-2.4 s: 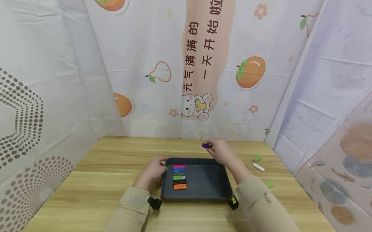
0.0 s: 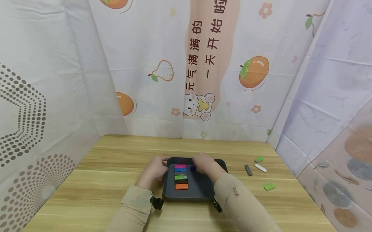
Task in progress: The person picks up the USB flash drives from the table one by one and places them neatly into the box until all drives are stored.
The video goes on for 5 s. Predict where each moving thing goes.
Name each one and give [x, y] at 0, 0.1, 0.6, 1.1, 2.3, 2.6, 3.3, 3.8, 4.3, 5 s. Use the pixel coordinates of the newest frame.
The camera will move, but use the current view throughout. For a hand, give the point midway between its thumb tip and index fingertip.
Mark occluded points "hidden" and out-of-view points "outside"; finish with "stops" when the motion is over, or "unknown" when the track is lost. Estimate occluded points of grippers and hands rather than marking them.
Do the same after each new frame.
right hand: [197, 170] [196, 168] [193, 166] [193, 168] [207, 152] [216, 146] [238, 148] [244, 154] [249, 161] [249, 168]

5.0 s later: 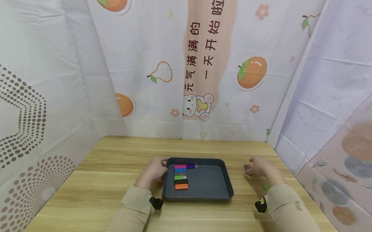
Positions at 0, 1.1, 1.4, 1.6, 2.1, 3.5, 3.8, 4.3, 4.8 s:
gray USB flash drive: [247, 168] [246, 168] [245, 168] [245, 168] [245, 168] [245, 160] [242, 155] [240, 150] [237, 147]
right hand: [248, 168] [247, 174] [247, 174] [247, 174] [247, 173] [246, 164] [244, 159] [240, 154] [237, 149]

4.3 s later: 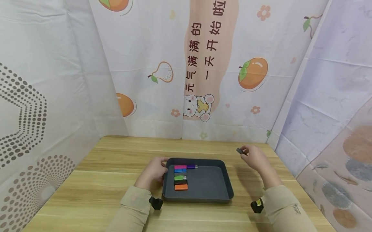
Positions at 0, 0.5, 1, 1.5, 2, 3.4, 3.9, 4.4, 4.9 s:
gray USB flash drive: [241, 151] [237, 148] [232, 147] [223, 146] [214, 149] [197, 160] [193, 166] [191, 168] [191, 169]
right hand: [241, 155] [237, 150] [231, 149] [222, 149] [213, 152] [197, 163] [194, 168] [191, 170] [191, 171]

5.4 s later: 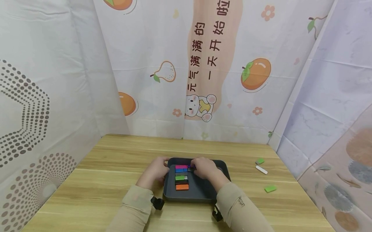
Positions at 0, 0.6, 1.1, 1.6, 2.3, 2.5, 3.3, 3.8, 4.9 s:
white USB flash drive: [262, 169] [262, 169] [262, 169] [262, 169] [262, 169] [262, 169] [262, 169] [256, 169] [252, 170]
right hand: [192, 171] [195, 162] [206, 153] [222, 143] [242, 146] [245, 150] [254, 168] [253, 174] [255, 176]

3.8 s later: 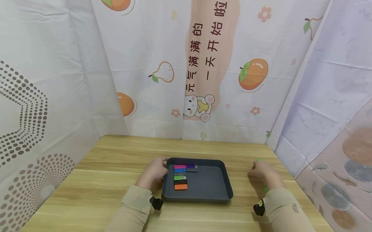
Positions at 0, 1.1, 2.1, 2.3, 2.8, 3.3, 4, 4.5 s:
white USB flash drive: [254, 168] [250, 169] [248, 170] [248, 169] [247, 162] [240, 152] [226, 147] [217, 149]
right hand: [252, 173] [253, 175] [252, 174] [252, 173] [249, 167] [241, 156] [227, 150] [216, 152]

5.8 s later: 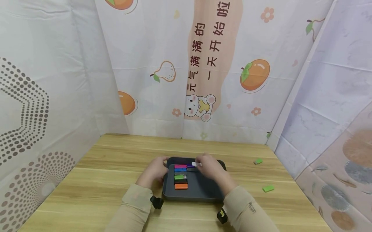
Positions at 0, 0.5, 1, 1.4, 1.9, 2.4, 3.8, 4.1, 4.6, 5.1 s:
white USB flash drive: [196, 164] [192, 170] [191, 171] stops
right hand: [196, 167] [192, 172] [191, 175] [190, 176] [190, 175] [193, 165] [245, 140] [249, 144] [252, 159] [250, 167]

